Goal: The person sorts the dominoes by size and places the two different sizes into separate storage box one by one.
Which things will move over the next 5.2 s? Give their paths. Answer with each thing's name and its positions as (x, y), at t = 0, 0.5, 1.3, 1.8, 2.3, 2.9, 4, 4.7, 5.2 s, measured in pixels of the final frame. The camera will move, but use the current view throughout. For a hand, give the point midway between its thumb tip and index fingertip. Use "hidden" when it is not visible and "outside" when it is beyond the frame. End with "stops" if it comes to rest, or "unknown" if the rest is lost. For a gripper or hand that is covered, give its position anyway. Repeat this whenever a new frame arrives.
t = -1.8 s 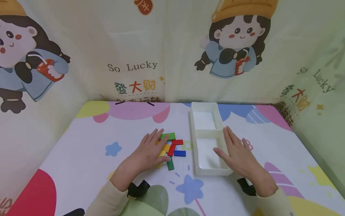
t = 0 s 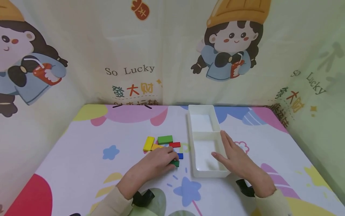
small dark green domino: (175, 163) (191, 153) (213, 166) (211, 168) hidden hidden hidden hidden hidden
small blue domino: (180, 156) (180, 156) (180, 156) (180, 156) (180, 156) hidden (180, 156) (183, 155) (187, 143)
left hand: (176, 167) (192, 156) (214, 169) (213, 173) (213, 173) (211, 160) (183, 158) (183, 157) (187, 144)

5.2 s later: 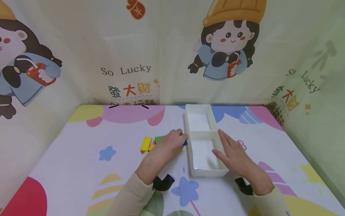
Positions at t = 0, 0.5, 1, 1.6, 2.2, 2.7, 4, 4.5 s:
small blue domino: (185, 143) (202, 148) (209, 160) (207, 167) (205, 168) hidden (199, 167) (199, 167)
small red domino: (172, 145) (172, 145) (172, 145) (172, 145) (172, 145) (172, 145) (178, 145) (182, 150)
left hand: (185, 144) (203, 153) (211, 164) (209, 170) (206, 173) (206, 173) (178, 147) (183, 151)

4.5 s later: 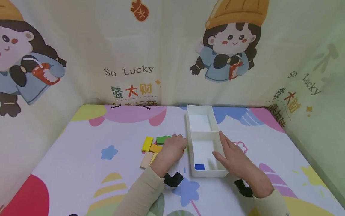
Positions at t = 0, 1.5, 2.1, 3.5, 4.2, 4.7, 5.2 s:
small red domino: (183, 151) (182, 150) (189, 140) hidden hidden hidden hidden
left hand: (184, 151) (182, 151) (188, 142) (208, 157) (208, 163) stops

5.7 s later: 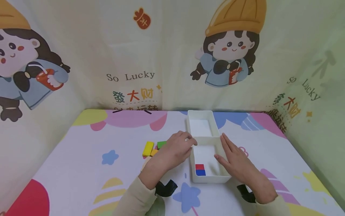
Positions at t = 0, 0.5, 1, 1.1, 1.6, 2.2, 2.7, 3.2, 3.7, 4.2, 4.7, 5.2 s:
large green domino: (162, 145) (165, 145) (168, 145) (169, 145) (169, 144) (170, 145) (170, 144) (170, 141) (171, 141) (172, 143) (174, 141) (193, 124)
left hand: (194, 149) (173, 141) (169, 147) (170, 147) (170, 146) (171, 146) (171, 147) (172, 145) (171, 145) (171, 146) (174, 143) (192, 126)

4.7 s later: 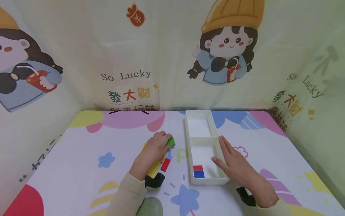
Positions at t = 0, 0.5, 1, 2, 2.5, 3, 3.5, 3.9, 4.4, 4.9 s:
large green domino: (171, 142) (189, 124) (208, 125) hidden hidden hidden hidden hidden hidden hidden
large bright yellow domino: (144, 146) (144, 146) (144, 146) (144, 146) (144, 146) (144, 146) hidden hidden hidden (152, 146)
left hand: (171, 144) (189, 127) (205, 126) (203, 140) (202, 131) (189, 129) (167, 142) (160, 152) (153, 153) (151, 146)

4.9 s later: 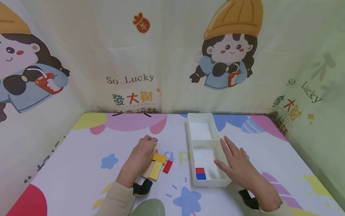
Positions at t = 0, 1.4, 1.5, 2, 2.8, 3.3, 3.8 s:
large bright yellow domino: (155, 146) (158, 140) (160, 139) (175, 130) (195, 127) (207, 129) (204, 134)
left hand: (154, 147) (157, 142) (160, 141) (175, 133) (196, 130) (206, 131) (204, 133)

